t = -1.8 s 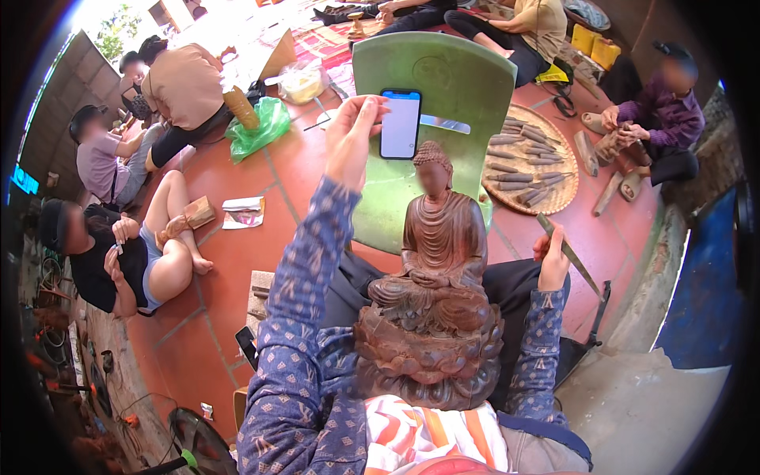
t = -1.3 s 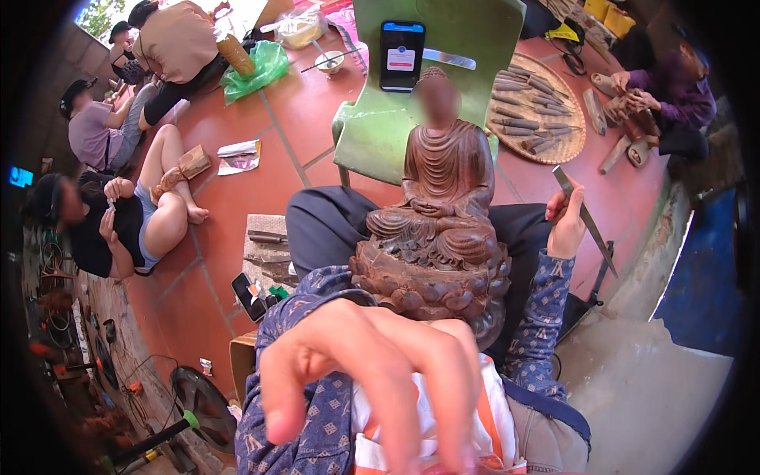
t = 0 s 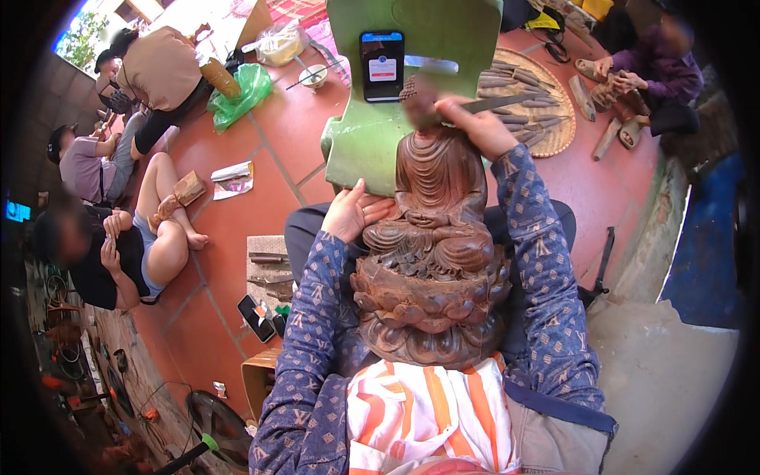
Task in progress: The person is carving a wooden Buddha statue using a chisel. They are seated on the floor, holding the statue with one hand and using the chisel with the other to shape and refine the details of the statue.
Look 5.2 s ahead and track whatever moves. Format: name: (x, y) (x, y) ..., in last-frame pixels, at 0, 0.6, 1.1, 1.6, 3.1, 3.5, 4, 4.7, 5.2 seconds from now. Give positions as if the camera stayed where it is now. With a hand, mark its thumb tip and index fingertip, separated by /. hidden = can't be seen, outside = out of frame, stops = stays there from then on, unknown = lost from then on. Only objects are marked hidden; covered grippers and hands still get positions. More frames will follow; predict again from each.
flat metal chisel: (489, 103) (479, 117) (476, 115) (463, 117) (541, 163) (554, 215) (533, 214) stops
green plastic chair: (404, 107) (393, 98) (358, 100) (365, 95) (372, 94) stops
black smartphone: (382, 67) (375, 57) (330, 66) (336, 60) stops
left hand: (361, 177)/(378, 183) (351, 162)/(358, 157) (337, 170)/(345, 164) (357, 160)/(372, 157) (375, 185)/(361, 144) (426, 286)/(421, 241) (339, 131)/(340, 96) (361, 93)/(347, 63) (423, 283)/(411, 220)
right hand: (443, 104)/(431, 116) (440, 115)/(432, 129) (437, 119)/(427, 129) (427, 121)/(422, 133) (515, 145)/(495, 146) (533, 197)/(517, 200) (519, 198)/(503, 202) (518, 199)/(505, 206) (515, 199)/(498, 206)

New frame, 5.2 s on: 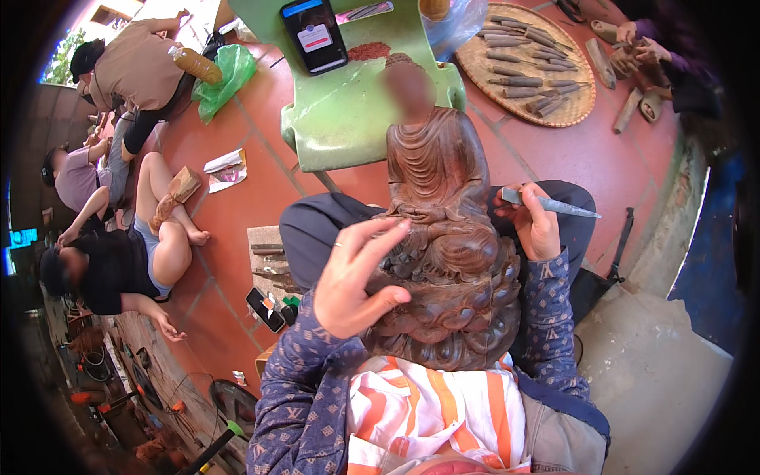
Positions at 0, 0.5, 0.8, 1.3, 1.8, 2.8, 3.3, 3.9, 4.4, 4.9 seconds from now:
wooden Buddha statue: (442, 223) (442, 227) (447, 234) (450, 254) (442, 250) (436, 246) stops
flat metal chisel: (550, 204) (560, 202) (578, 214) (594, 297) (564, 307) (549, 277) (548, 258) (550, 260) (549, 271) (559, 255)
left hand: (417, 299)/(403, 225) (440, 366)/(452, 290) (448, 334)/(455, 298) (428, 334)/(428, 281) (426, 321)/(421, 281) (423, 323)/(418, 280) (432, 322)/(424, 281) (430, 322)/(420, 281) (430, 324)/(421, 282) (377, 252)/(368, 214)
right hand: (529, 187)/(510, 194) (529, 199)/(526, 209) (535, 210)/(531, 220) (543, 290)/(535, 292) (494, 317)/(496, 312) (477, 322)/(480, 314) (482, 308)/(483, 299) (476, 317)/(477, 305) (477, 322)/(478, 311) (486, 308)/(482, 298)

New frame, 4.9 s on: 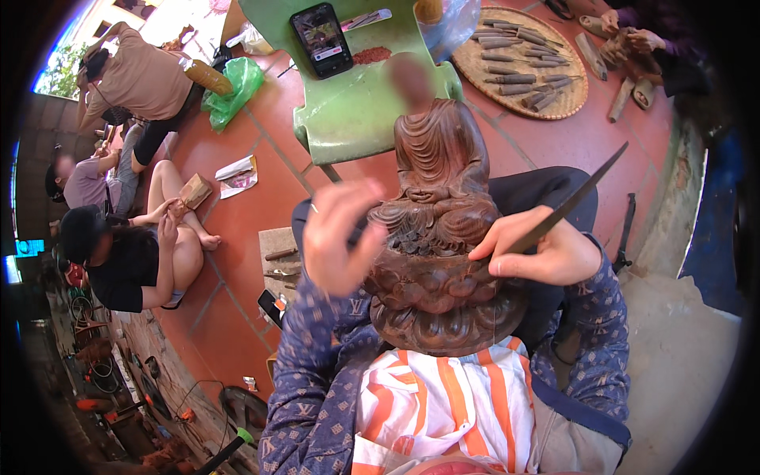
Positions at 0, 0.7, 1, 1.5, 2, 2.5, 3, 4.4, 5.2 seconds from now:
flat metal chisel: (558, 214) (551, 227) (553, 229) (554, 237) (551, 236) (557, 226) (555, 226) (553, 225) (552, 237)
left hand: (386, 227)/(376, 191) (378, 90)/(351, 56) (377, 83)/(350, 51) (404, 127)/(378, 77) (442, 312)/(433, 230) (357, 131)/(338, 90) (358, 75)/(340, 37) (428, 342)/(440, 236) (442, 306)/(436, 246)

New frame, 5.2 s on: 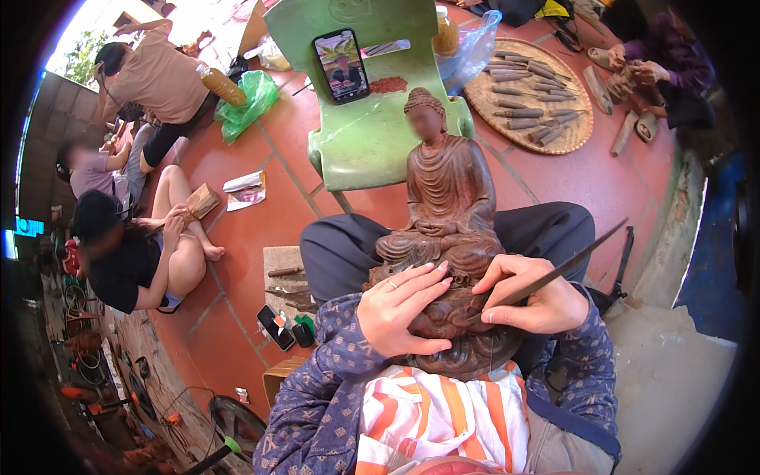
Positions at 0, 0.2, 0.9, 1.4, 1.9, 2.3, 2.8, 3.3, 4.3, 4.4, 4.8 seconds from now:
flat metal chisel: (551, 275) (553, 262) (554, 275) (555, 273) (556, 272) (554, 272) (556, 271) (558, 280) (566, 285) (563, 284) (558, 281)
left hand: (444, 335)/(443, 279) (392, 221)/(368, 180) (363, 66)/(313, 62) (363, 64)/(317, 63) (362, 64)/(315, 62) (362, 65)/(315, 63) (362, 65)/(304, 68) (427, 350)/(420, 280) unknown
right hand: (490, 316)/(491, 309) (495, 305)/(493, 303) (493, 310)/(493, 306) (494, 306)/(492, 303) (493, 304)/(491, 301) (492, 304)/(491, 300) (493, 304)/(492, 299) (501, 302)/(499, 299) (503, 308)/(503, 304) (498, 312)/(499, 307) (495, 315)/(494, 309)

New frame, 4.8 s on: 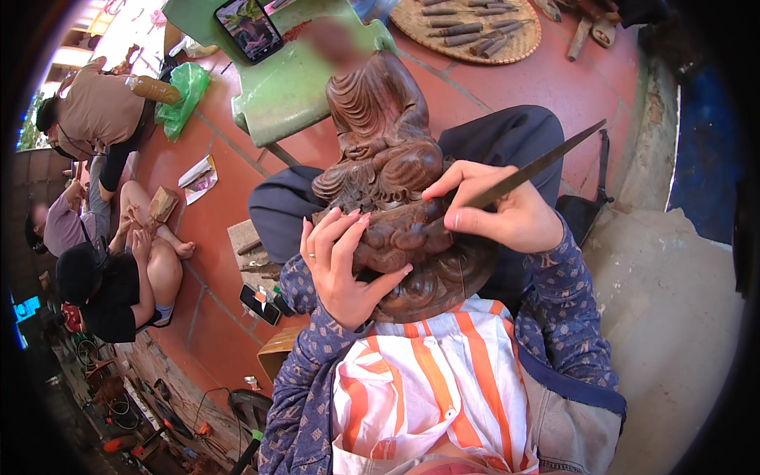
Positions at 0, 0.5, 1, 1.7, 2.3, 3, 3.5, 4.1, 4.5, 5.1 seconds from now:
flat metal chisel: (519, 177) (510, 182) (506, 179) (507, 164) (504, 171) (502, 171) (504, 168) (504, 170) (500, 174) (498, 168)
right hand: (449, 230)/(448, 224) (444, 227)/(446, 221) (444, 226)/(444, 222) (444, 214)/(448, 211) (441, 228)/(442, 221) (443, 224)/(444, 220) (444, 219)/(444, 215) (440, 224)/(442, 218) (444, 221)/(445, 220) (442, 214)/(445, 216)

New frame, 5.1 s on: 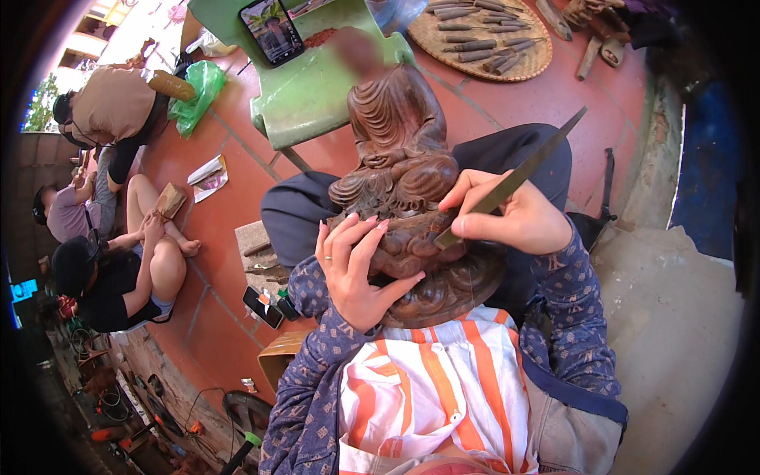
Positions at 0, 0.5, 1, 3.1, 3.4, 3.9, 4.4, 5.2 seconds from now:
flat metal chisel: (512, 182) (511, 174) (510, 184) (523, 191) (517, 181) (515, 172) (516, 193) (507, 310)
right hand: (458, 223)/(459, 226) (457, 222)/(456, 225) (457, 227)/(455, 229) (463, 233)/(462, 230) (461, 232)/(457, 228) (460, 222)/(459, 222) (462, 232)/(461, 232) (465, 268)/(461, 269)

